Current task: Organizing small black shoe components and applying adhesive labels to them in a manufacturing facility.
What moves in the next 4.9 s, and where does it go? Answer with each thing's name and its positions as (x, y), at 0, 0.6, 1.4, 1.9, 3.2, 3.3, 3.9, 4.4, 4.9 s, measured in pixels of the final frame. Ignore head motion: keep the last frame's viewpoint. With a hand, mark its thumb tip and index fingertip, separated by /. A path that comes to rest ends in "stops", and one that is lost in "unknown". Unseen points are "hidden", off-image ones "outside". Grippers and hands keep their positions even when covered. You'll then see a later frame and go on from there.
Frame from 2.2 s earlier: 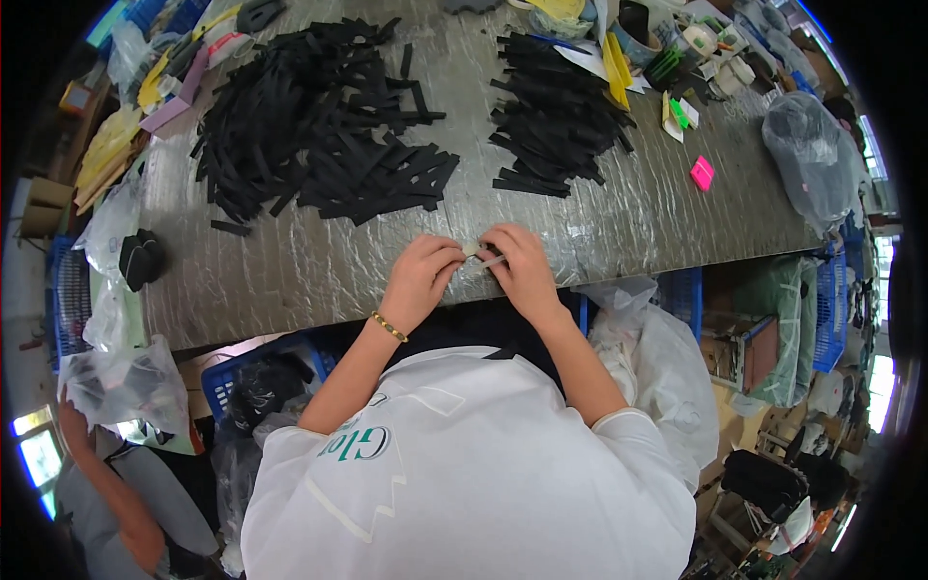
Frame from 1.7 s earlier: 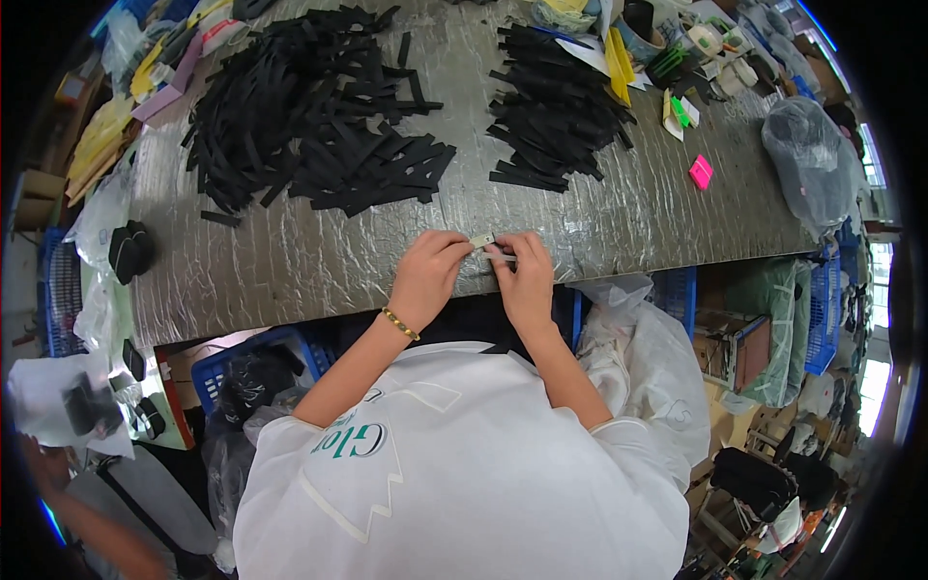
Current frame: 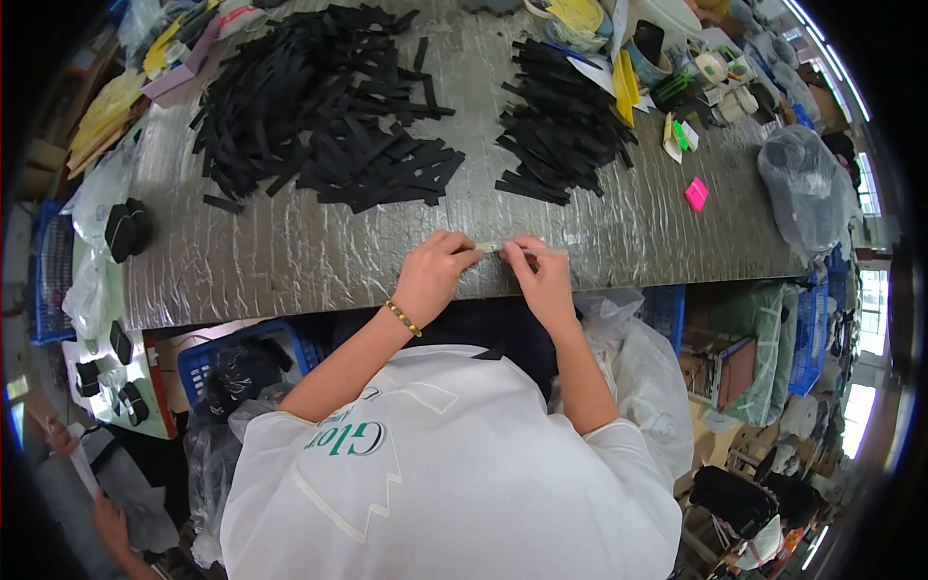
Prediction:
small beige template strip: (481, 248) (470, 242) (433, 218) hidden (473, 239) (471, 238) (471, 239) (465, 241) (462, 238)
thin silver marking pen: (528, 252) (508, 253) (492, 281) (453, 220) (519, 237) (545, 230) (523, 238) (511, 244) (500, 240)
black fabric strip: hidden hidden (464, 248) (528, 195) stops
black fabric strip: hidden hidden hidden (451, 194) (496, 235) (492, 235) (487, 237) hidden hidden
left hand: (461, 267)/(478, 256) (460, 257)/(474, 231) (416, 236)/(416, 224) unknown
right hand: (507, 247)/(504, 249) (482, 250)/(482, 248) (491, 267)/(492, 249) (465, 217)/(458, 189) (505, 229)/(510, 229) (524, 218)/(521, 222) (495, 236)/(494, 236) (481, 244)/(479, 245) (467, 239)/(465, 235)

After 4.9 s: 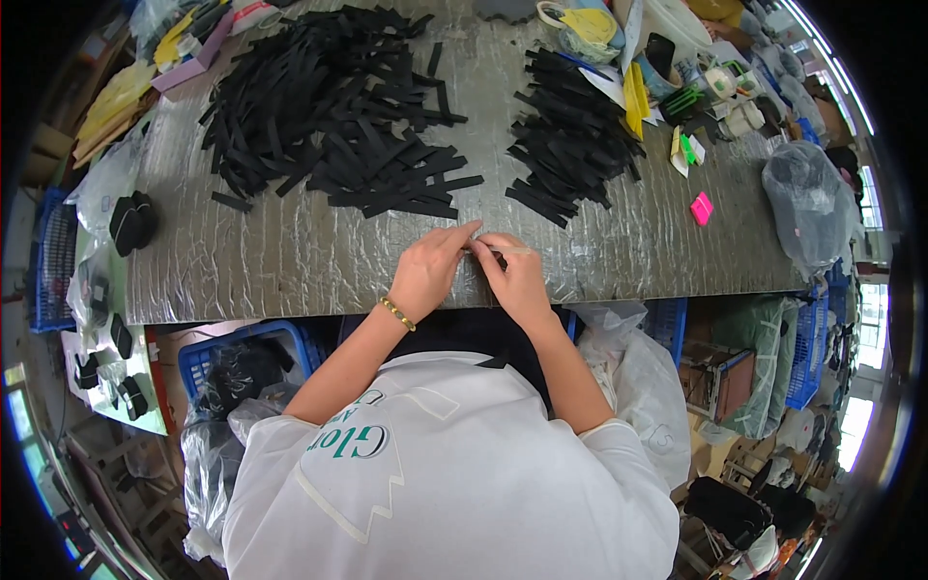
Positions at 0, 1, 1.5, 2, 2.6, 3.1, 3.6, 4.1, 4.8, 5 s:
small beige template strip: (471, 246) (389, 199) (438, 234) (465, 253) (472, 249) (476, 251) (476, 250) (478, 250) (467, 243) (473, 247)
thin silver marking pen: (509, 249) (533, 241) (482, 281) (496, 265) (504, 260) (522, 247) (531, 249) (528, 253) (502, 249) hidden
black fabric strip: (425, 210) (425, 210) (452, 241) (485, 251) hidden hidden (492, 251) hidden hidden hidden
left hand: (458, 252)/(477, 223) (377, 222)/(376, 213) (417, 247)/(421, 236) (444, 268)/(454, 260) (451, 270)/(467, 256) (452, 270)/(475, 256) (452, 269)/(475, 256) (453, 269)/(476, 256) (456, 253)/(468, 232) (452, 265)/(465, 245)
right hand: (476, 247)/(474, 243) (520, 241)/(524, 225) (476, 271)/(474, 248) (480, 262)/(491, 254) (499, 250)/(500, 252) (544, 222)/(505, 233) (502, 243)/(498, 248) (501, 247)/(500, 248) (474, 247)/(474, 243) (485, 257)/(483, 246)

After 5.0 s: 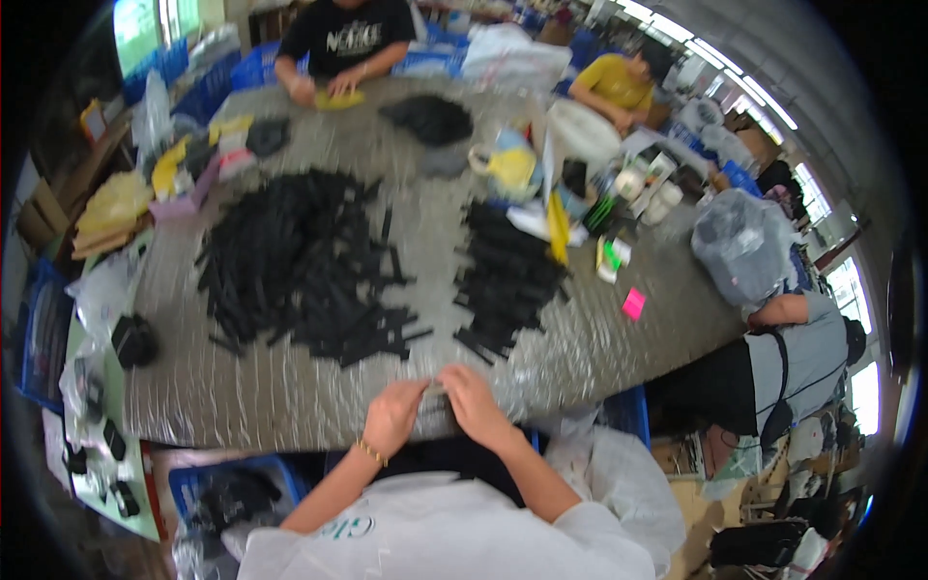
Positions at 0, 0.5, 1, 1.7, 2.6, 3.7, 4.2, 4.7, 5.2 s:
small beige template strip: (434, 384) (425, 376) (375, 374) (371, 351) (430, 385) stops
thin silver marking pen: hidden hidden hidden (419, 357) (458, 394) (484, 380) (483, 385) (464, 384) (452, 386)
black fabric strip: hidden (427, 387) (468, 339) hidden hidden hidden hidden hidden hidden
black fabric strip: hidden hidden hidden (397, 351) (447, 380) (450, 384) hidden hidden hidden
left hand: (417, 401)/(427, 383) (410, 393)/(410, 384) (367, 396)/(365, 389) (361, 373)/(358, 362) (413, 400)/(419, 390) (424, 405)/(441, 389) (425, 403)/(442, 387) (425, 390)/(437, 366) (423, 392)/(431, 375)
right hand: (444, 391)/(441, 382) (434, 383)/(433, 368) (467, 358)/(472, 353) (424, 354)/(429, 347) (448, 393)/(456, 380) (459, 380)/(460, 382) (460, 383)/(460, 383) (439, 385)/(440, 383) (449, 391)/(449, 378)

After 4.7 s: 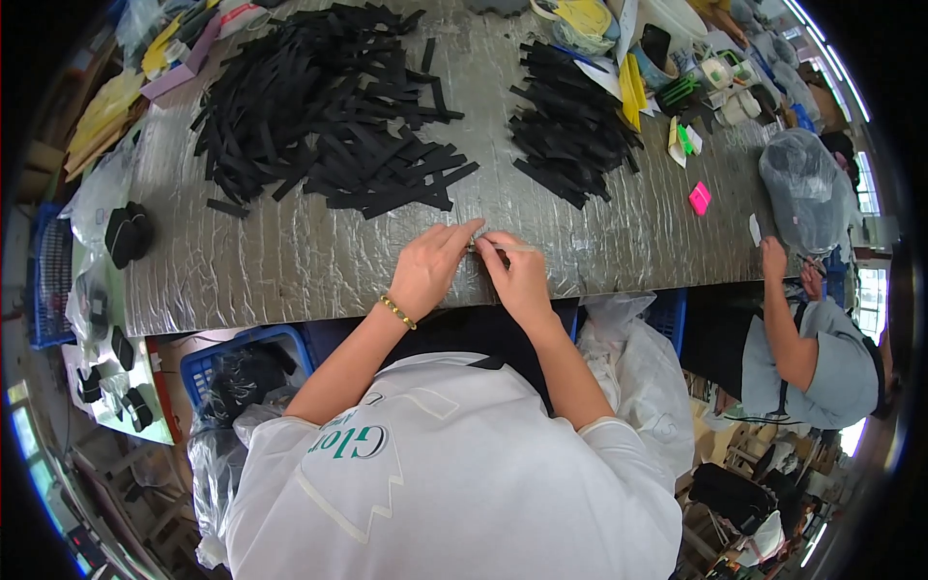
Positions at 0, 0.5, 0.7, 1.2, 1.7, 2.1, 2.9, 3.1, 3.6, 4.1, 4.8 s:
small beige template strip: (473, 244) (477, 244) (472, 243) (454, 248) (374, 236) (431, 236) (471, 255) (477, 252) stops
thin silver marking pen: (510, 248) (495, 249) (493, 244) (520, 246) (417, 198) (476, 272) (500, 270) (501, 269) (540, 247) (546, 241) (534, 250)
black fabric strip: hidden hidden (477, 248) (511, 205) (536, 187) stops
black fabric strip: hidden hidden hidden hidden (452, 171) (439, 249) (491, 251) stops
left hand: (463, 250)/(480, 223) (461, 253)/(472, 233) (452, 252)/(456, 241) (437, 263)/(434, 254) (355, 252)/(355, 245) (404, 244)/(408, 237) (449, 273)/(460, 261) (454, 271)/(467, 258) (459, 275)/(478, 259) stops
right hand: (481, 246)/(482, 243) (491, 254)/(493, 239) (485, 251)/(486, 231) (523, 237)/(526, 221) (425, 202)/(419, 185) (473, 247)/(471, 239) (490, 263)/(501, 252) (489, 263)/(500, 255) (552, 230)/(521, 237) (538, 231)/(515, 243) (508, 246)/(506, 248)

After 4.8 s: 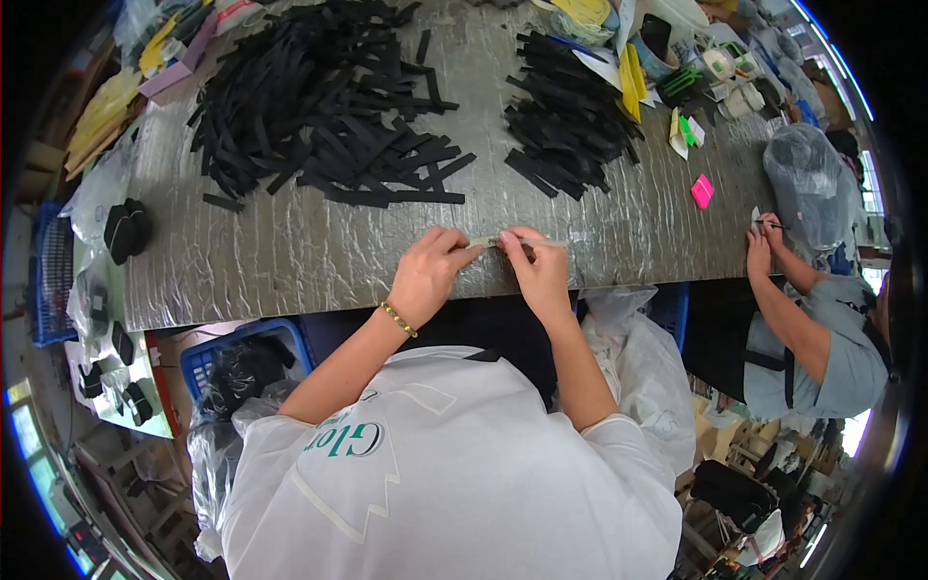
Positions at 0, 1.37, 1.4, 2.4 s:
small beige template strip: (478, 244) (454, 226) (444, 222) (461, 239)
thin silver marking pen: (532, 242) (494, 247) (491, 255) (491, 237)
black fabric strip: (493, 242) (463, 245) (462, 248) (525, 186)
black fabric strip: (432, 197) (432, 197) (432, 197) (485, 244)
left hand: (458, 264)/(479, 250) (437, 246)/(438, 234) (430, 241)/(430, 230) (442, 253)/(445, 243)
right hand: (505, 238)/(504, 240) (488, 250)/(487, 231) (487, 256)/(487, 236) (477, 250)/(484, 233)

